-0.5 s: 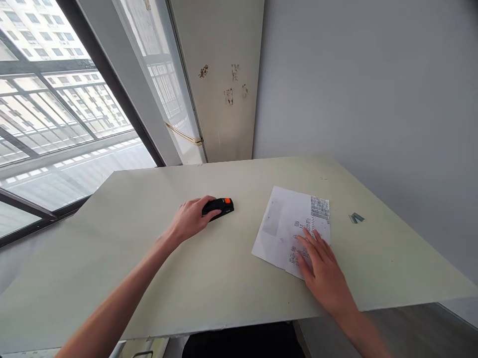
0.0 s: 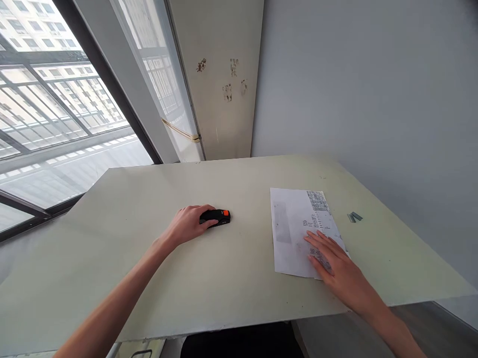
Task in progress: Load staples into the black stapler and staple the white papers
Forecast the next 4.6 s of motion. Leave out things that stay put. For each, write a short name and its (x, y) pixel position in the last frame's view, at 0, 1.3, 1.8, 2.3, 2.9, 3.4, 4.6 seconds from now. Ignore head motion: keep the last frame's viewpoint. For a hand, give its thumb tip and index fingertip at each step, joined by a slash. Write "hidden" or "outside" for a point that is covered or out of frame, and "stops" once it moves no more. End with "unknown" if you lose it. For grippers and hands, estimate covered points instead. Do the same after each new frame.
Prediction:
black stapler with orange button: (212, 217) (224, 217) (225, 216) (226, 217) (224, 219) (218, 226) (224, 223)
left hand: (217, 217)/(215, 214) (212, 223)/(208, 211) (181, 204)/(183, 197) (159, 198)/(173, 201) (181, 204)/(189, 209) (190, 206)/(193, 200) (198, 221)/(204, 217)
right hand: (311, 257)/(303, 237) (239, 207)/(234, 211) (240, 206)/(237, 211) (239, 206)/(237, 211) (227, 222)/(231, 216) (224, 220)/(221, 230) (226, 223)/(228, 216)

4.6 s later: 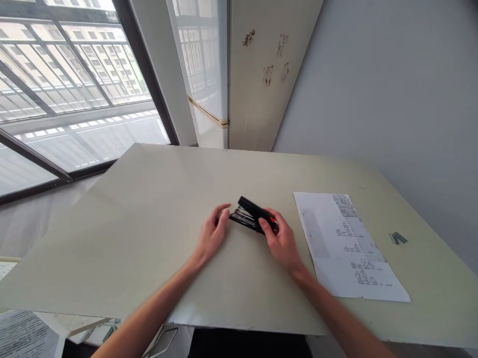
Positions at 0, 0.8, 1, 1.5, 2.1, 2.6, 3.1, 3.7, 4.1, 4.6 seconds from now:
black stapler with orange button: (253, 216) (233, 172) (237, 167) stops
white printed papers: (345, 245) (345, 245) (345, 245) (345, 245) (345, 245) (317, 245) (318, 249) (254, 258) (226, 253) (229, 254)
silver staple strip: hidden (209, 212) (219, 222) (276, 234) (409, 237) (250, 181) stops
left hand: (231, 210)/(234, 206) (203, 197)/(215, 194) (213, 202)/(227, 208) (258, 219)/(272, 222) (304, 265)/(318, 249) (272, 237)/(283, 233) (259, 220)/(261, 221) (249, 241)/(259, 224) (217, 229)/(224, 209) (218, 227)/(221, 206)
right hand: (262, 218)/(261, 210) (235, 182)/(234, 168) (224, 229)/(215, 212) (292, 242)/(284, 228) (404, 237)/(406, 233) (361, 257)/(352, 246) (351, 261)/(346, 244) (304, 267)/(299, 247) (383, 253)/(402, 242) (321, 200)/(324, 193)

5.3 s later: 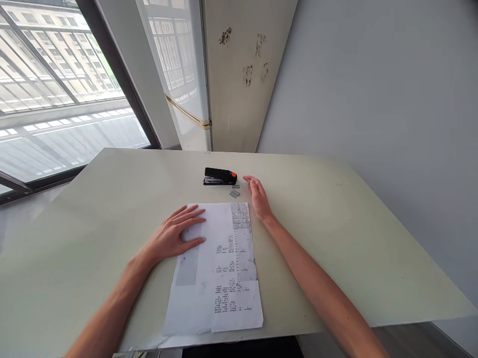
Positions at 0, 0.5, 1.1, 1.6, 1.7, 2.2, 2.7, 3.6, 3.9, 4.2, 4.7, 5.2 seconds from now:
black stapler with orange button: (220, 176) (219, 177) (202, 188) (203, 190) (203, 190) (203, 190) (202, 190) (202, 190) (202, 190) (203, 190) (254, 207) (281, 230)
left hand: (203, 240)/(207, 221) (196, 227)/(199, 213) (175, 209)/(169, 199) (191, 221)/(186, 210) (193, 222)/(188, 210) (191, 198)/(179, 178) (192, 197)/(179, 180) (184, 213)/(181, 208) (184, 207)/(177, 195) (202, 193)/(198, 182) (253, 212)/(248, 203) (280, 239)/(277, 226)
right hand: (253, 180)/(243, 177) (235, 181)/(237, 173) (210, 191)/(208, 183) (250, 222)/(256, 195) (254, 223)/(260, 198) (258, 219)/(260, 200) (259, 217)/(259, 200) (260, 216)/(257, 202) (260, 216)/(256, 204) (261, 215)/(257, 204) (286, 198)/(276, 200) (298, 219)/(286, 220)

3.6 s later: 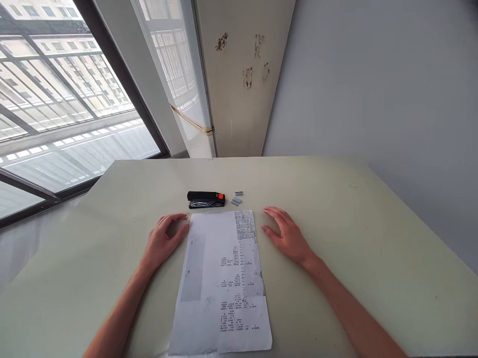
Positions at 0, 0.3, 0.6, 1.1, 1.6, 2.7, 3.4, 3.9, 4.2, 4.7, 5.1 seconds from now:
black stapler with orange button: (206, 199) (206, 199) (207, 200) (258, 219) (288, 241) (300, 248) stops
silver staple strip: (239, 193) (239, 193) (239, 193) (239, 193) (239, 193) (239, 193) (241, 190) (259, 226) (260, 240) (266, 240) (266, 241)
left hand: (188, 224)/(186, 219) (187, 218)/(181, 206) (205, 204)/(202, 191) (256, 224)/(251, 214) (288, 252)/(284, 237) (266, 250)/(263, 246) (245, 190)/(239, 191) (259, 224)/(260, 225) (263, 241)/(266, 240) (269, 243)/(269, 241) (269, 241)/(269, 240)
right hand: (265, 226)/(262, 210) (265, 226)/(262, 213) (266, 225)/(262, 213) (293, 207)/(283, 208) (307, 230)/(294, 230) (302, 253)/(301, 244) stops

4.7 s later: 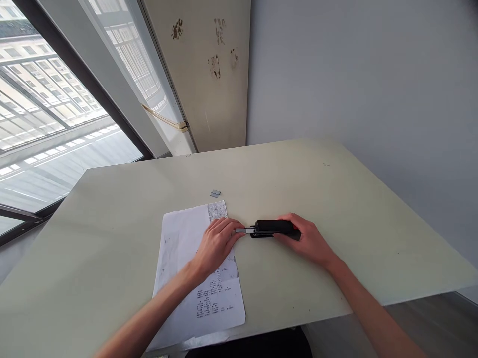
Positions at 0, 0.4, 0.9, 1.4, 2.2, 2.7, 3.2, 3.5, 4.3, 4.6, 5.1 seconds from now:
black stapler with orange button: (275, 229) (275, 230) (275, 229) (274, 230) (274, 231) (274, 232) (278, 230) (270, 231) (266, 234) stops
white printed papers: (197, 271) (197, 271) (197, 271) (197, 271) (199, 273) (209, 271) (227, 275) stops
left hand: (243, 232)/(244, 230) (243, 230)/(244, 230) (239, 238)/(242, 229) (252, 233)/(248, 224) (211, 207)/(207, 204) (218, 207)/(217, 212) (235, 219)/(235, 210) (251, 267)/(259, 247) stops
right hand: (276, 234)/(275, 226) (277, 233)/(276, 226) (276, 233)/(276, 226) (274, 234)/(274, 226) (275, 234)/(273, 228) (274, 236)/(272, 228) (278, 229)/(274, 221) (264, 212)/(260, 207) (252, 216)/(251, 209) stops

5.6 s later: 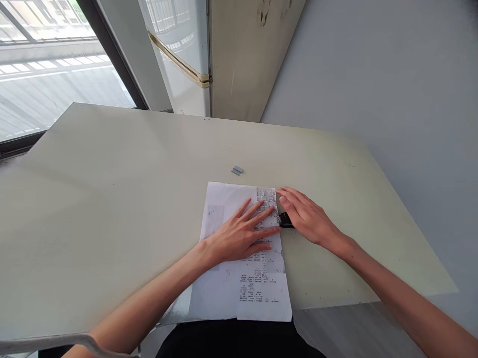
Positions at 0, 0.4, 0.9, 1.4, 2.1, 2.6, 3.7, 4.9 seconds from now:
black stapler with orange button: (287, 220) (287, 220) (286, 220) (283, 220) (290, 218) (299, 217) (299, 217) hidden
white printed papers: (241, 252) (241, 252) (241, 252) (241, 252) (237, 255) (223, 260) (211, 282) (331, 259)
right hand: (283, 199)/(274, 193) (283, 199)/(274, 193) (282, 200)/(274, 194) (280, 202)/(271, 193) (293, 214)/(283, 199) (293, 273)/(283, 265) (279, 279)/(281, 254) (387, 254)/(374, 261)

